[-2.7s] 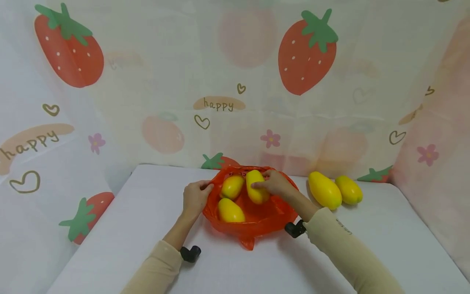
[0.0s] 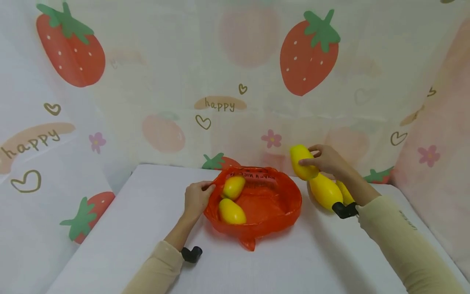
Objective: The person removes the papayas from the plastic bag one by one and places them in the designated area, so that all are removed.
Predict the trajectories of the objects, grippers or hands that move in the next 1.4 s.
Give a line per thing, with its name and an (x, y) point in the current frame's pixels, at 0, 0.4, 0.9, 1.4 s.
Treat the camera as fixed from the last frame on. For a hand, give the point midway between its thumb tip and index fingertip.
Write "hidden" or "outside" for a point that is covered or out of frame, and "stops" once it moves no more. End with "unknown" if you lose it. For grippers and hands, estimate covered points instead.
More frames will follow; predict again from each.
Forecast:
yellow papaya: (303, 163) (317, 162) (331, 162) (347, 163)
right hand: (296, 156) (308, 155) (321, 156) (336, 156)

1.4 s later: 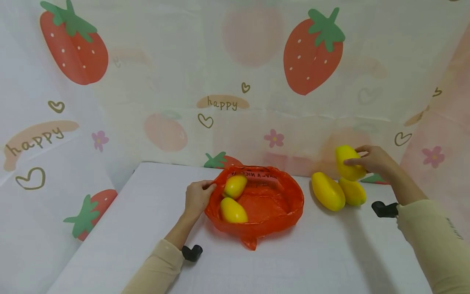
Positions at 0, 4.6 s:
yellow papaya: (350, 163) (375, 198)
right hand: (339, 156) (356, 174)

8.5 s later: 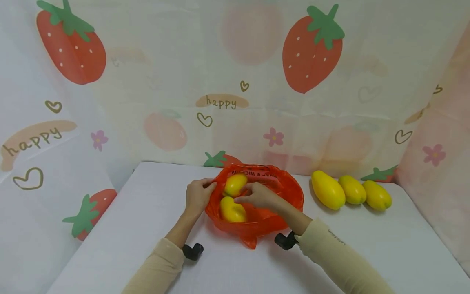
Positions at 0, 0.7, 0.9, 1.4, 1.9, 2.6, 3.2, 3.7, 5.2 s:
large yellow papaya: (233, 211) (232, 211) (231, 211) (231, 211) (240, 207) (255, 194) (277, 186) (294, 185) (336, 199)
right hand: (234, 194) (228, 206) (227, 207) (228, 207) (235, 200) (250, 187) (271, 180) (286, 180) (326, 191)

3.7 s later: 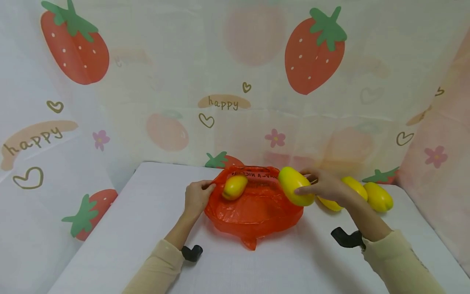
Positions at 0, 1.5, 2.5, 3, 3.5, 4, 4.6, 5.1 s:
large yellow papaya: (296, 186) (338, 201) (360, 219) (362, 230) (361, 230) (361, 230) (365, 228) (365, 228)
right hand: (288, 182) (328, 193) (348, 208) (350, 218) (349, 218) (350, 217) (351, 205) (331, 188)

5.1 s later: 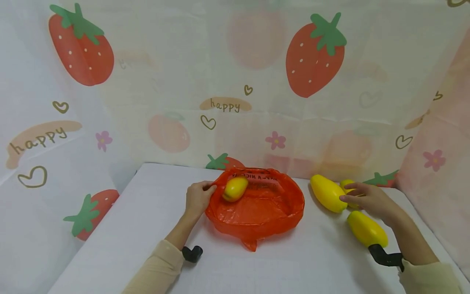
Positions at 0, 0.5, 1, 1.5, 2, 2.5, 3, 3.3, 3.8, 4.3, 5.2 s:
yellow-orange papaya: (235, 189) (235, 189) (235, 189) (235, 189) (235, 189) (235, 189) (235, 189) (236, 188) (236, 187) (239, 188) (246, 194)
right hand: (331, 190) (305, 178) (285, 174) (268, 172) (253, 175) (246, 175) (239, 179) (237, 180) (237, 180) (240, 181) (243, 185)

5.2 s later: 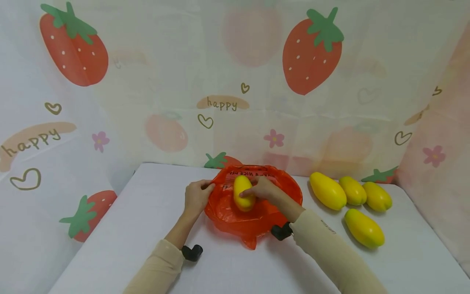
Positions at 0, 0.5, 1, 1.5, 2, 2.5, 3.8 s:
yellow-orange papaya: (244, 194) (250, 192) (258, 191) (266, 189) (273, 186) (279, 185) (316, 179)
right hand: (241, 185) (247, 184) (254, 183) (262, 181) (268, 179) (273, 178) (307, 172)

